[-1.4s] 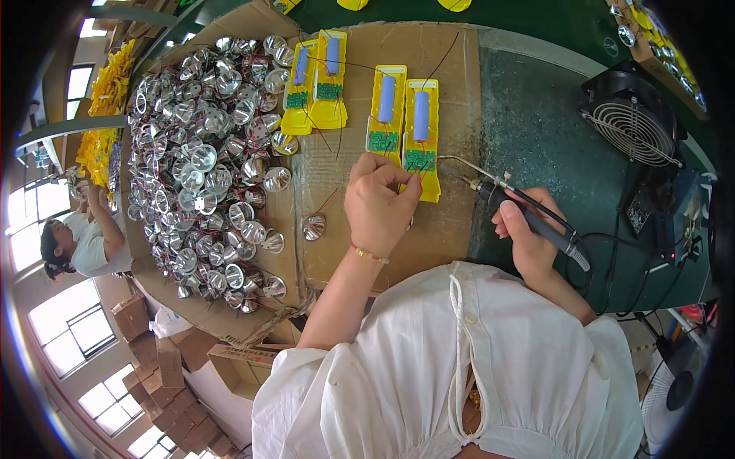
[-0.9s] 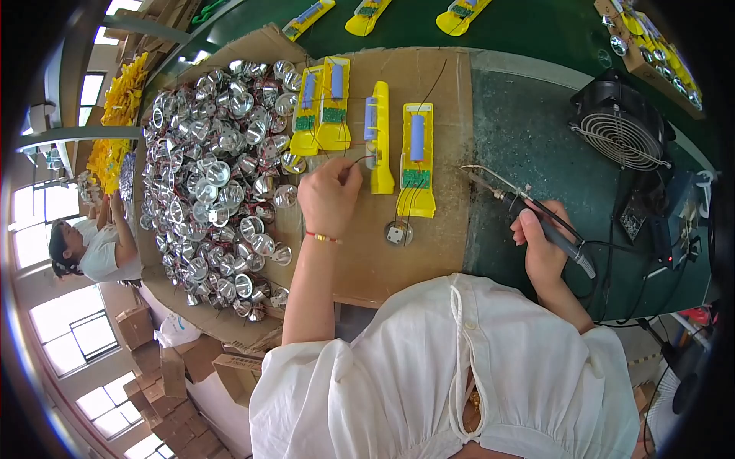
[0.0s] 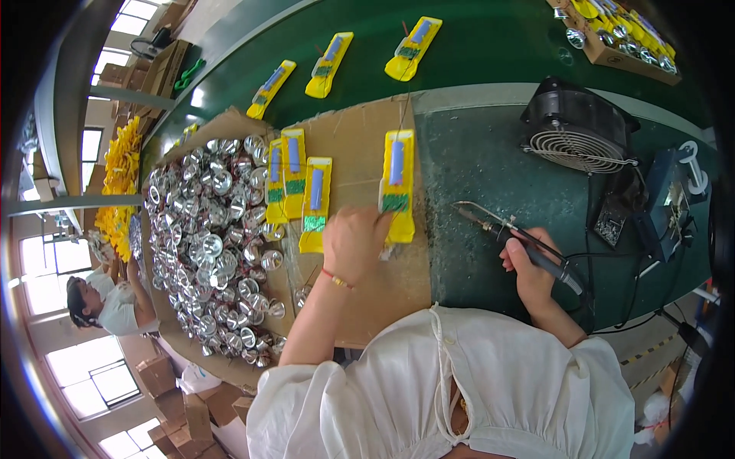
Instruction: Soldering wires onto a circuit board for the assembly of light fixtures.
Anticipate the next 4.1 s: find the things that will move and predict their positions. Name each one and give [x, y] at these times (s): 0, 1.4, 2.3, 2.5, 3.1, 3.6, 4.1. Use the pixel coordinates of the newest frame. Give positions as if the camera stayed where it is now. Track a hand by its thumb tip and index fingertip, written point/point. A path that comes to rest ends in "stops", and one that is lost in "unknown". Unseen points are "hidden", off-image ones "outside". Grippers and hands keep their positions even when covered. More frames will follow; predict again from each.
soldering iron with grey handle: [540, 259] [530, 261] [490, 282] [489, 279] [496, 280] [501, 281] [494, 284]
yellow housing with battery and circuit board: [397, 186] [483, 71] stops
silver reflector cup with wires: [388, 250] [438, 136] stops
silver reflector cup with wires: [303, 297] hidden [363, 276] [368, 271] [365, 272] hidden hidden
left hand: [391, 214]/[375, 223] [310, 275]/[303, 273] [381, 258]/[377, 261] [387, 254]/[382, 256] [386, 253]/[382, 259] [391, 272]/[388, 265] [393, 255]/[389, 256]
right hand: [511, 239]/[513, 234] [508, 244]/[510, 237] [455, 275]/[463, 265] [452, 268]/[459, 261] unknown

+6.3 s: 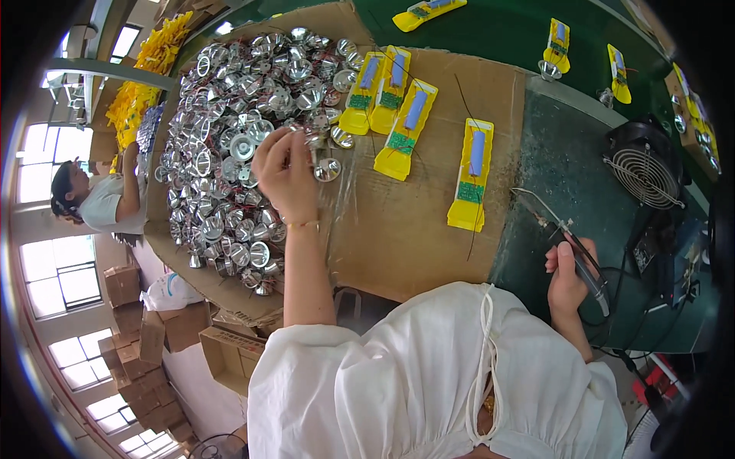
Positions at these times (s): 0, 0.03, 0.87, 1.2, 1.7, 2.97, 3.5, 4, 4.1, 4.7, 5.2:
soldering iron with grey handle: [579, 262] [581, 265] [554, 263] [555, 262] [561, 260] [583, 258] [588, 256] [590, 266] [588, 267] [562, 273] [551, 263]
yellow housing with battery and circuit board: [407, 129] [407, 129] [407, 129] [407, 129] [407, 129] [407, 129] [407, 129] [478, 181] stops
yellow housing with battery and circuit board: [472, 174] [472, 174] [472, 174] [472, 174] [472, 174] [479, 158] [538, 44] stops
silver reflector cup with wires: [315, 142] [316, 143] hidden hidden hidden [457, 232] [526, 61] stops
left hand: [302, 136]/[299, 131] [294, 137]/[293, 133] [457, 205]/[450, 208] [459, 204]/[452, 208] [457, 204]/[451, 208] [462, 186]/[457, 192] [394, 111]/[379, 115] [452, 212]/[441, 211] [443, 211]/[435, 208] [453, 212]/[447, 215] [460, 209]/[451, 212]
right hand: [565, 240]/[566, 235] [564, 243]/[566, 238] [529, 241]/[533, 236] [526, 239]/[531, 235] [533, 237]/[536, 232] [566, 233]/[566, 231] [572, 233]/[571, 232] [574, 239]/[572, 236] [573, 240]/[571, 237] [537, 251]/[541, 246] [521, 241]/[528, 237]

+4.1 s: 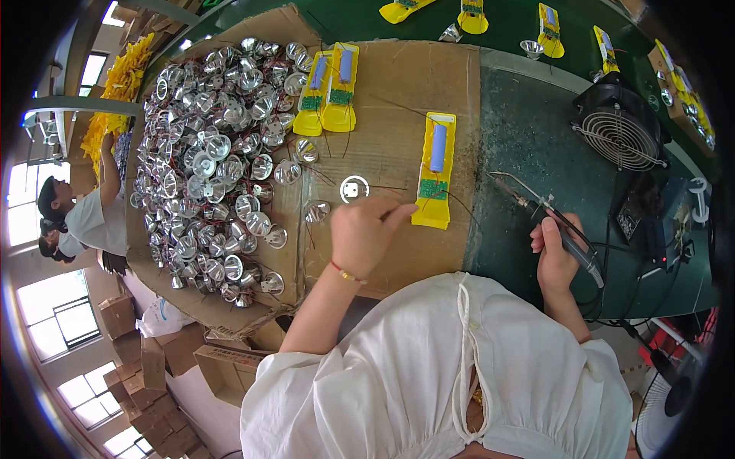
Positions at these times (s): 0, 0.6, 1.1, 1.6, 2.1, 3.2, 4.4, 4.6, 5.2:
soldering iron with grey handle: [570, 242] [541, 253] [527, 243] [543, 243] [547, 245] [528, 244] [561, 232] [564, 222] [569, 227]
yellow housing with battery and circuit board: [436, 170] [436, 170] [436, 170] [436, 170] [436, 170] [436, 170] [436, 170] [437, 136] [406, 6]
yellow housing with battery and circuit board: [404, 7] [404, 7] [404, 7] [404, 7] [404, 7] [404, 7] [404, 7] [404, 7] [472, 4]
silver reflector cup with wires: [354, 189] hidden hidden hidden [400, 227] [406, 228] [402, 238] [431, 216] [397, 27]
left hand: [406, 203]/[398, 202] [418, 204]/[412, 207] [424, 199]/[417, 203] [424, 198]/[415, 204] [404, 218]/[396, 213] [409, 201]/[405, 198] [410, 203]/[406, 202] [409, 171]/[408, 175] [462, 24]/outside
right hand: [549, 216]/[547, 213] [510, 232]/[514, 227] [493, 225]/[500, 220] [515, 223]/[517, 217] [519, 223]/[521, 218] [497, 226]/[502, 220] [533, 207]/[535, 201] [541, 198]/[543, 194] [548, 202]/[549, 201]

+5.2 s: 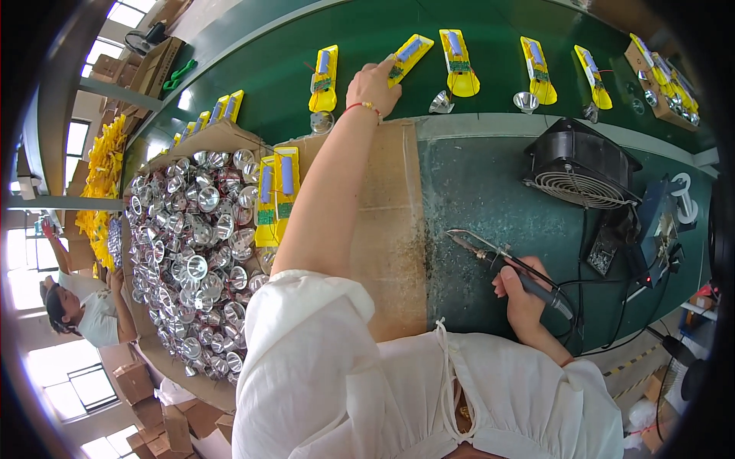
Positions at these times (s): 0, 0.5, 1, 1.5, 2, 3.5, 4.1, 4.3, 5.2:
soldering iron with grey handle: [532, 285] [533, 278] [526, 308] [516, 307] [508, 306] [480, 302] [484, 303] [479, 306] [517, 298]
yellow housing with battery and circuit board: [405, 61] [383, 240] stops
silver reflector cup with wires: [290, 314] [290, 314] [290, 314] [320, 286] [248, 273] [375, 305] stops
left hand: [400, 86]/[391, 58] [377, 287]/[353, 262] [288, 269]/[287, 263] [310, 278]/[306, 273] [240, 276]/[240, 275] [377, 270]/[372, 273] [382, 272]/[376, 273] [385, 270]/[378, 269] [372, 274]/[369, 273]
right hand: [506, 266]/[509, 262] [510, 260]/[509, 255] [493, 287]/[497, 279] [484, 291]/[488, 281] [475, 291]/[479, 282] [445, 290]/[452, 280] [449, 292]/[456, 283] [445, 293]/[453, 286] [487, 281]/[491, 271]

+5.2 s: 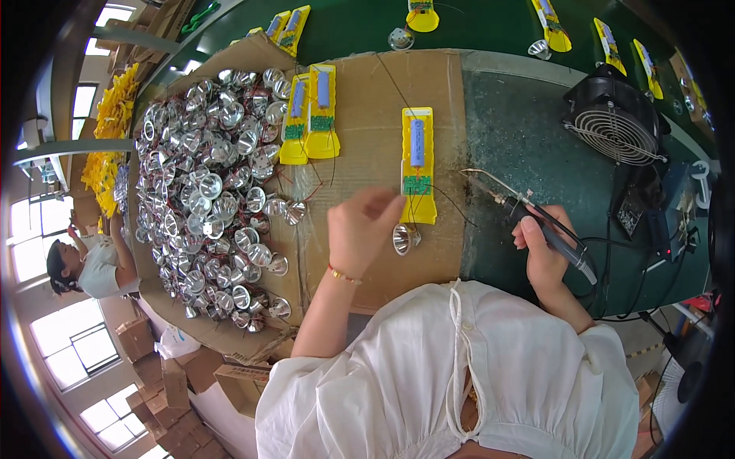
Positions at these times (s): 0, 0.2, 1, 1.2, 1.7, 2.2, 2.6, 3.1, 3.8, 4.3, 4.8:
soldering iron with grey handle: [554, 239] [563, 237] [562, 241] [566, 244] [548, 262] [524, 270] [525, 267] [520, 264] [525, 261] [548, 244] [552, 243]
yellow housing with battery and circuit board: [323, 110] [323, 110] [397, 164] [418, 197] [418, 197] [418, 197] [418, 197] [418, 197] [418, 197] [407, 93] [410, 29]
yellow housing with battery and circuit board: [295, 119] [295, 119] [295, 119] [295, 119] [295, 119] [295, 119] [295, 119] [295, 119] [295, 119] [295, 119] [337, 142]
yellow housing with battery and circuit board: [418, 165] [446, 122] [550, 41] stops
silver reflector cup with wires: [404, 239] [431, 192] [478, 55] stops
silver reflector cup with wires: [294, 212] [294, 212] [294, 212] [294, 212] [331, 222] hidden hidden hidden hidden [397, 171] [367, 56]
left hand: [403, 203]/[398, 203] [426, 154]/[423, 158] [405, 168]/[403, 137] [404, 203]/[381, 176] [353, 209]/[346, 210] [412, 230]/[405, 231] [412, 227]/[408, 229] [411, 225]/[404, 231] [410, 221]/[402, 230] [398, 123]/[391, 125] [344, 136]/[344, 116]
right hand: [524, 217]/[527, 208] [537, 215]/[540, 208] [539, 216]/[539, 210] [544, 220]/[544, 212] [513, 244]/[516, 234] [490, 255]/[496, 246] [491, 251]/[496, 243] [486, 248]/[491, 240] [491, 242]/[493, 235] [519, 221]/[521, 219] [524, 223]/[525, 217]

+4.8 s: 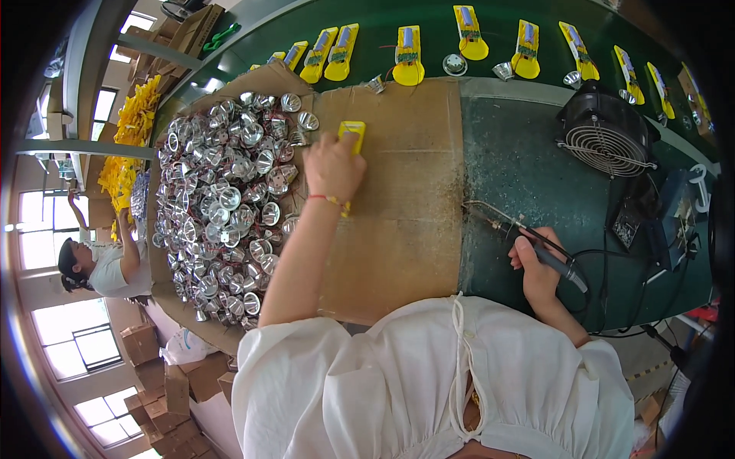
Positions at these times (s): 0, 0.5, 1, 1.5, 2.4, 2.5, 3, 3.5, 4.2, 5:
soldering iron with grey handle: [547, 256] [548, 256] [549, 256] [551, 256] [561, 258] [554, 257] [549, 270] [546, 277] [540, 285] [524, 294]
yellow housing with battery and circuit board: [347, 163] [409, 237] stops
silver reflector cup with wires: [291, 225] [291, 225] [291, 225] [291, 225] [327, 251] [332, 254] [359, 272] [355, 273] [355, 273] [353, 288]
left hand: [354, 158]/[354, 139] [397, 183]/[393, 181] [403, 185]/[401, 181] [394, 196]/[405, 183] [341, 194]/[324, 194] [309, 202]/[286, 207] [351, 261]/[332, 256] [336, 274]/[334, 280] [369, 276]/[349, 248] [373, 269]/[372, 257]

